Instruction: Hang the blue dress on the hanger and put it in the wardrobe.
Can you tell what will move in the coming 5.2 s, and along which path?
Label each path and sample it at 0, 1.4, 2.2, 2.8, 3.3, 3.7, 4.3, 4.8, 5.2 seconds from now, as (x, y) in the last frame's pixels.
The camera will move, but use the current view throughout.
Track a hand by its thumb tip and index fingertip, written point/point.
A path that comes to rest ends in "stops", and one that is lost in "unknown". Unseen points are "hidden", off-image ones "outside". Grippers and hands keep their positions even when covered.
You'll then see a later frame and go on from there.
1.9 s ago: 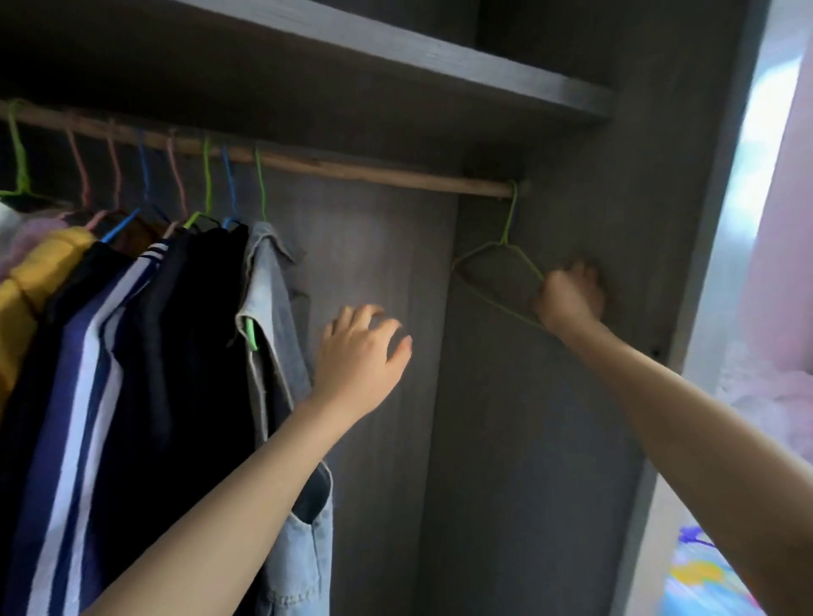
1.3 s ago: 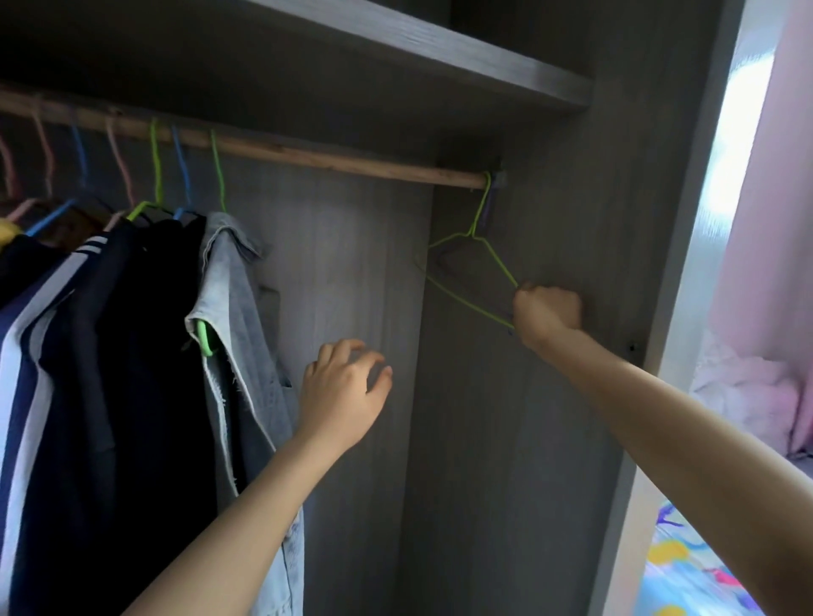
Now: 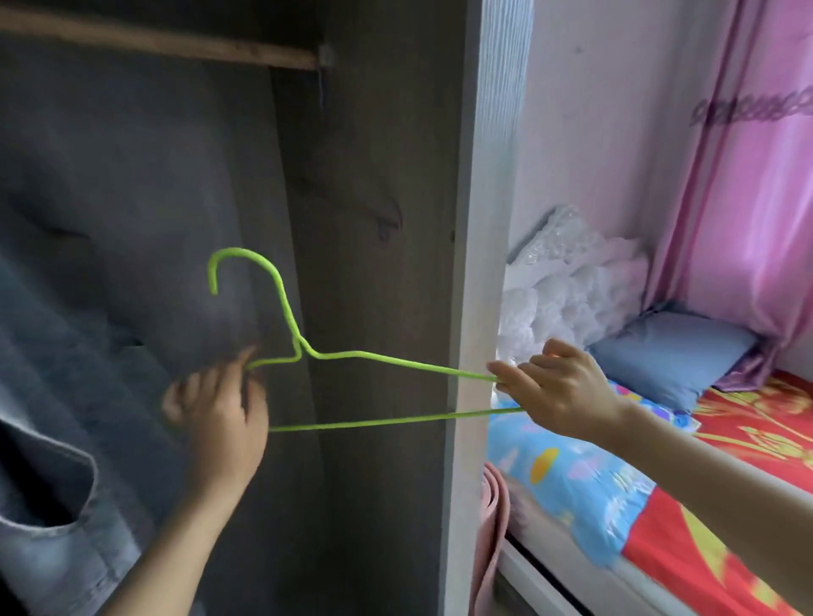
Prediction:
green wire hanger: (324, 375) outside hidden hidden hidden hidden hidden outside outside
left hand: (247, 372)/(243, 352) outside unknown

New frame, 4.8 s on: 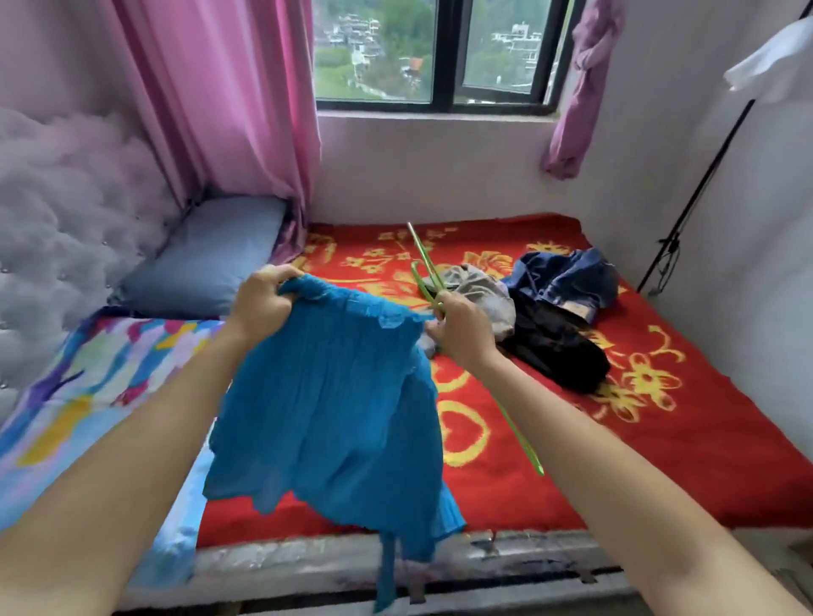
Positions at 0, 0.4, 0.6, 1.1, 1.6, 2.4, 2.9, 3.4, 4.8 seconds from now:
green wire hanger: (455, 324) (456, 365) (457, 376) (457, 392) (449, 396) stops
blue dress: (337, 406) (364, 444) (359, 445) (356, 444) (351, 452) (350, 467) (354, 472) (326, 418) (308, 411)
left hand: (288, 297)/(304, 283) (280, 418)/(285, 406) (280, 429)/(286, 414) (281, 458)/(296, 444) (244, 461)/(245, 462) (288, 414)/(254, 427) (272, 479)/(270, 478) (231, 381)/(227, 374) (309, 402)/(288, 424)
right hand: (433, 321)/(439, 320) (454, 366)/(462, 367) (458, 368)/(458, 366) (433, 396)/(427, 394) (336, 387)/(333, 380) (353, 470)/(344, 448) (338, 413)/(335, 396) (349, 307)/(356, 306) (403, 386)/(401, 378)

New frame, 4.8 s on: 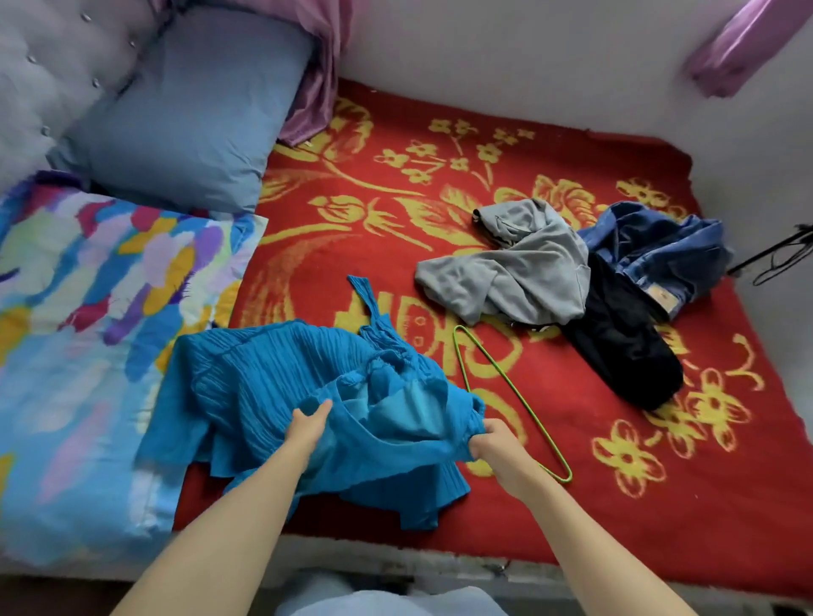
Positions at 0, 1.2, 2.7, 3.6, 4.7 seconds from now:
green wire hanger: (502, 396) (506, 404) (512, 329) (449, 130) (357, 120)
blue dress: (324, 406) (364, 403) (362, 466) (267, 420) (327, 358)
left hand: (327, 399)/(296, 412) (343, 429)/(327, 416) (354, 333)/(365, 305) (123, 43)/(137, 43) (90, 118)/(103, 113)
right hand: (473, 454)/(473, 444) (495, 432)/(486, 421) (492, 295)/(501, 340) (566, 269)/(577, 257) (527, 273)/(531, 251)

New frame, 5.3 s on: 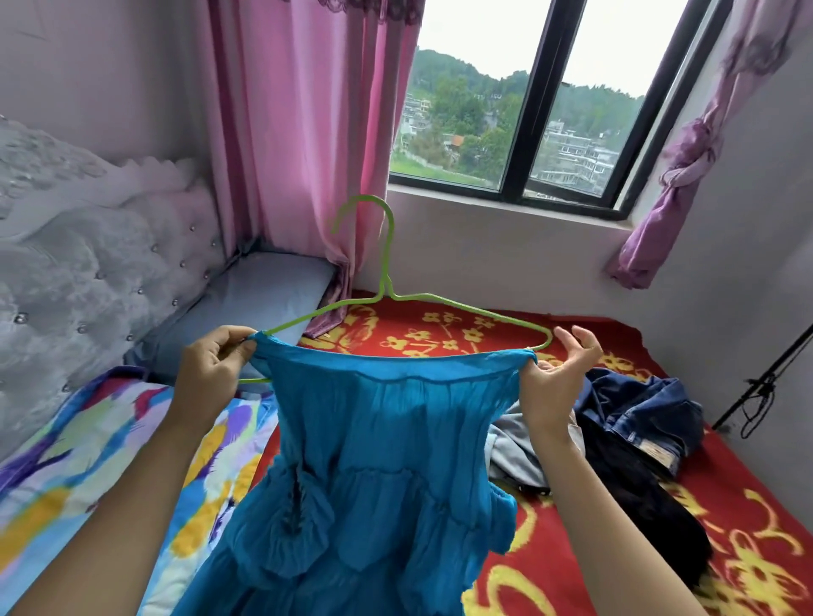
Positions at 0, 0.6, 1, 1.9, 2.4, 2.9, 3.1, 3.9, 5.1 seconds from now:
green wire hanger: (385, 318) (357, 335) (298, 330) (364, 354) (398, 323) (276, 324) (164, 367) hidden hidden
blue dress: (375, 489) (359, 486) (339, 495) (356, 506) (350, 466) (262, 517) (236, 582) hidden hidden
left hand: (249, 339)/(259, 335) (259, 335)/(265, 334) (241, 328)/(253, 316) (306, 328)/(319, 320) (229, 309)/(244, 306) outside outside unknown
right hand: (523, 355)/(562, 329) (507, 382)/(510, 343) (504, 390)/(492, 375) (451, 360)/(426, 358) (447, 327)/(445, 333) (345, 322)/(353, 335) (242, 321)/(258, 336) unknown

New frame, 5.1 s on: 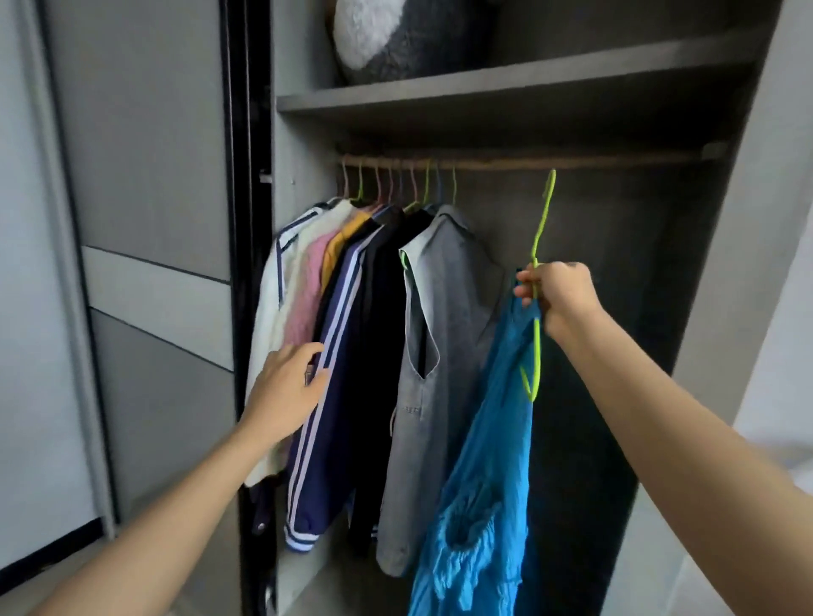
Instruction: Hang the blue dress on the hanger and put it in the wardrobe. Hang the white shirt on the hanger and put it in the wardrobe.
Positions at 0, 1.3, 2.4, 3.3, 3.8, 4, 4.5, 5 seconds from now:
green wire hanger: (536, 305) (466, 237) (448, 232) (448, 232) hidden hidden hidden hidden
blue dress: (485, 483) (450, 318) (454, 339) (454, 339) hidden hidden hidden hidden
purple wire hanger: hidden hidden (649, 226) (584, 246) (656, 570) outside hidden hidden
left hand: (324, 368)/(320, 344) (391, 222)/(394, 212) (511, 291)/(512, 295) (535, 282)/(532, 255) (637, 480)/(626, 496) outside unknown
right hand: (531, 279)/(528, 272) (460, 218)/(450, 220) (644, 259)/(677, 250) (631, 252)/(615, 266) outside unknown

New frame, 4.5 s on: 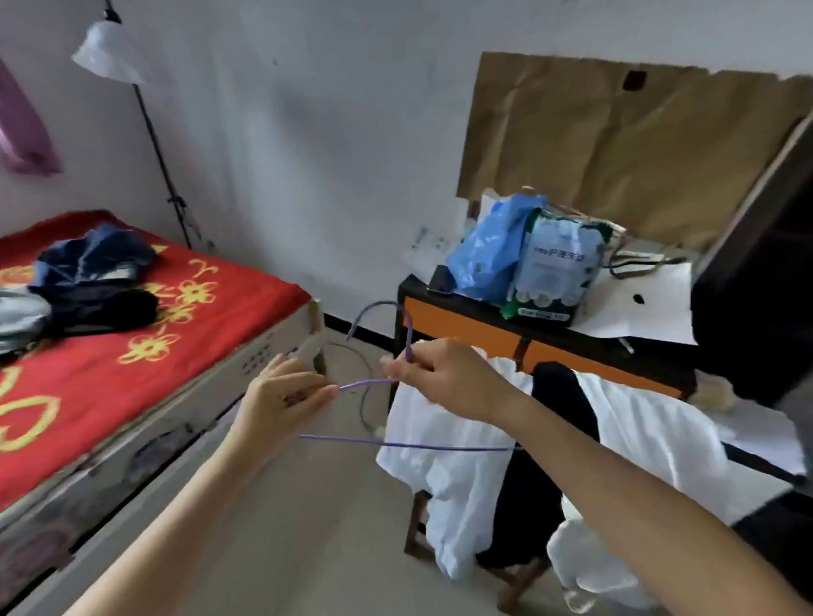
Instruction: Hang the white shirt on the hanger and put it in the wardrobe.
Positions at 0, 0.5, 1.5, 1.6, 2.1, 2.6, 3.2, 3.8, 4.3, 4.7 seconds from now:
purple wire hanger: (400, 406) (697, 456) (324, 341) (235, 334) outside outside outside outside outside outside
white shirt: (451, 451) (468, 439) (235, 373) (143, 392) outside outside outside outside outside outside
left hand: (348, 379)/(343, 391) (490, 381)/(476, 348) (140, 271)/(149, 247) (52, 277)/(39, 238) outside outside outside outside outside outside
right hand: (379, 363)/(401, 387) (715, 392)/(703, 437) (289, 344)/(311, 326) (192, 362)/(212, 337) outside outside outside outside outside outside

